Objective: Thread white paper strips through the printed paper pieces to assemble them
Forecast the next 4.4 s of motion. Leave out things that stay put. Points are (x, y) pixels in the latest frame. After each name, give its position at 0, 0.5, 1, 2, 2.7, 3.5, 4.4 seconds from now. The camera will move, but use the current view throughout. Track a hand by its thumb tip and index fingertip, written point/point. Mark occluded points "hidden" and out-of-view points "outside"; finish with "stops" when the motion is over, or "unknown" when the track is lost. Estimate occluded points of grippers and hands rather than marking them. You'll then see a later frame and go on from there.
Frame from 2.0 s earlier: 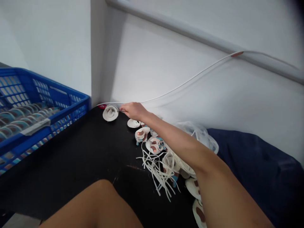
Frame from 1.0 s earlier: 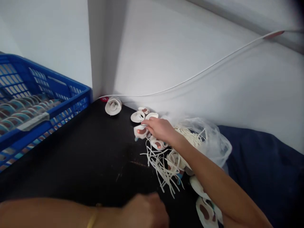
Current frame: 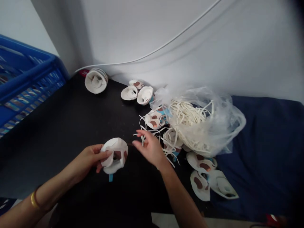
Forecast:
white shoe upper with brown patches and blue tab: (114, 155) (117, 152) (117, 150) (116, 149) (116, 150) (115, 141) (112, 140)
white lace strip: hidden (147, 146) (141, 147) (130, 149) (129, 150) (131, 146) (130, 147)
small hook tool with orange-brown handle: (143, 138) (152, 134) (128, 149) (122, 155) (121, 155) hidden hidden
left hand: (115, 151)/(113, 156) (115, 153)/(113, 157) (117, 155)/(118, 154) (116, 151)/(117, 149) (115, 152)/(115, 151) (108, 147)/(113, 148) (105, 147)/(110, 148)
right hand: (134, 141)/(136, 133) (139, 137)/(139, 137) (121, 155)/(122, 157) (126, 158)/(120, 156) (124, 157)/(119, 163) (114, 150)/(115, 155) (108, 149)/(110, 154)

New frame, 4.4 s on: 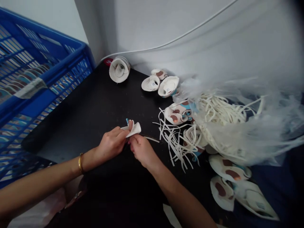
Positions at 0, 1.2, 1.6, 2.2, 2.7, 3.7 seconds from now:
white shoe upper with brown patches and blue tab: (133, 129) (132, 137) (132, 146) (133, 144) (128, 132) (129, 137)
white lace strip: (150, 139) hidden hidden hidden (144, 137) (134, 125)
small hook tool with orange-brown handle: hidden (146, 138) (148, 143) (142, 139) (155, 139) (141, 141)
left hand: (126, 135)/(130, 137) (124, 145)/(134, 142) (129, 147)/(129, 145) (129, 149)/(136, 149) (123, 137)/(127, 135) (131, 143)/(132, 136)
right hand: (129, 137)/(131, 142) (144, 141)/(136, 139) (140, 144)/(134, 140) (134, 140)/(136, 143) (156, 135)/(149, 135) (137, 136)/(136, 139)

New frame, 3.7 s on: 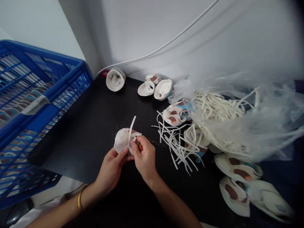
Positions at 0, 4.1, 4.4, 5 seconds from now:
white shoe upper with brown patches and blue tab: (127, 142) (127, 161) (135, 157) (127, 164)
white lace strip: (131, 130) (132, 177) (134, 189) (127, 194)
left hand: (129, 147)/(131, 141) (129, 172)/(125, 169) (129, 173)/(126, 170) (124, 175)/(131, 162)

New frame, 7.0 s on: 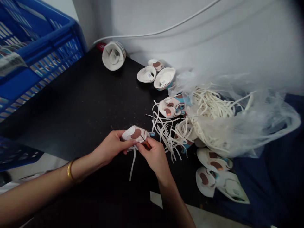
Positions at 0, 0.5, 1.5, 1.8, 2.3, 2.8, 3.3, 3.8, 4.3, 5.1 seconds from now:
white shoe upper with brown patches and blue tab: (135, 136) (133, 129) (134, 129) (134, 126) (132, 126) (133, 124) (128, 122) (133, 133) (134, 130) (132, 130)
white lace strip: (133, 162) (135, 151) (137, 151) (134, 145) (136, 145) (133, 143) (131, 141) (140, 156) (139, 150) (137, 151)
small hook tool with orange-brown handle: (146, 144) (142, 141) (140, 140) (139, 138) (138, 135) (140, 136) (142, 138) (146, 136) (147, 140) (143, 139)
left hand: (139, 141)/(137, 141) (137, 135)/(134, 135) (136, 135)/(135, 133) (133, 132)/(134, 134) (134, 130)/(133, 129) (130, 134)/(132, 137) (130, 126)/(128, 128) (138, 133)/(136, 131) (137, 134)/(136, 133) (135, 134)/(132, 134)
right hand: (137, 142)/(137, 144) (144, 144)/(138, 143) (141, 143)/(136, 146) (140, 143)/(135, 145) (139, 140)/(133, 142) (136, 136)/(135, 142) (143, 138)/(139, 140) (140, 135)/(136, 135) (140, 139)/(139, 140) (139, 139)/(138, 140)

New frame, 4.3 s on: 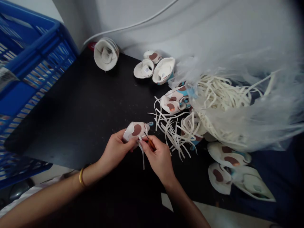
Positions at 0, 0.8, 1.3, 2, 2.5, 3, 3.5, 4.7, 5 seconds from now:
white shoe upper with brown patches and blue tab: (136, 132) (133, 132) (133, 131) (132, 127) (133, 139) (133, 141) (131, 140) (129, 139) (129, 137)
white lace strip: (143, 154) (140, 155) (139, 152) (141, 160) (143, 165) (142, 168) (141, 163) (131, 149) (133, 152)
small hook tool with orange-brown handle: (150, 142) (146, 142) (141, 142) (145, 141) (147, 140) (148, 140) hidden (141, 153) (137, 149)
left hand: (139, 137)/(138, 136) (137, 137)/(134, 137) (135, 136)/(134, 134) (131, 134)/(131, 134) (137, 139)/(137, 138) (135, 144)/(135, 142) (130, 138)/(132, 140) (131, 144)/(130, 143) (130, 144)/(128, 142)
right hand: (142, 142)/(141, 142) (141, 142)/(141, 143) (142, 144)/(138, 147) (138, 139)/(136, 144) (140, 139)/(138, 143) (144, 140)/(144, 145) (137, 150)/(133, 148) (133, 152)/(132, 159) (135, 150)/(135, 160)

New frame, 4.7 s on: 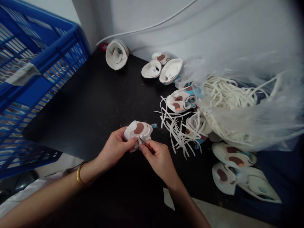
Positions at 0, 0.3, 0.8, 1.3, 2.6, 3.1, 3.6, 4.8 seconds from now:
white shoe upper with brown patches and blue tab: (138, 132) (137, 131) (139, 126) (134, 125) (136, 139) (135, 141) (135, 137) (138, 136)
white lace strip: (139, 142) (141, 145) (140, 143) (135, 140) (138, 143) (138, 142) (136, 134) (142, 138)
small hook tool with orange-brown handle: (148, 146) (145, 143) hidden hidden (148, 139) (152, 133) (159, 137) (153, 143)
left hand: (140, 137)/(138, 136) (138, 138)/(136, 136) (135, 136)/(139, 138) (130, 134)/(133, 136) (138, 138)/(139, 134) (136, 140)/(137, 139) (135, 135)/(136, 134) (140, 134)/(141, 133)
right hand: (141, 145)/(140, 152) (143, 143)/(142, 152) (140, 138)/(140, 148) (135, 135)/(135, 143) (141, 140)/(143, 146) (152, 132)/(152, 135) (150, 135)/(147, 133) (143, 147)/(144, 142)

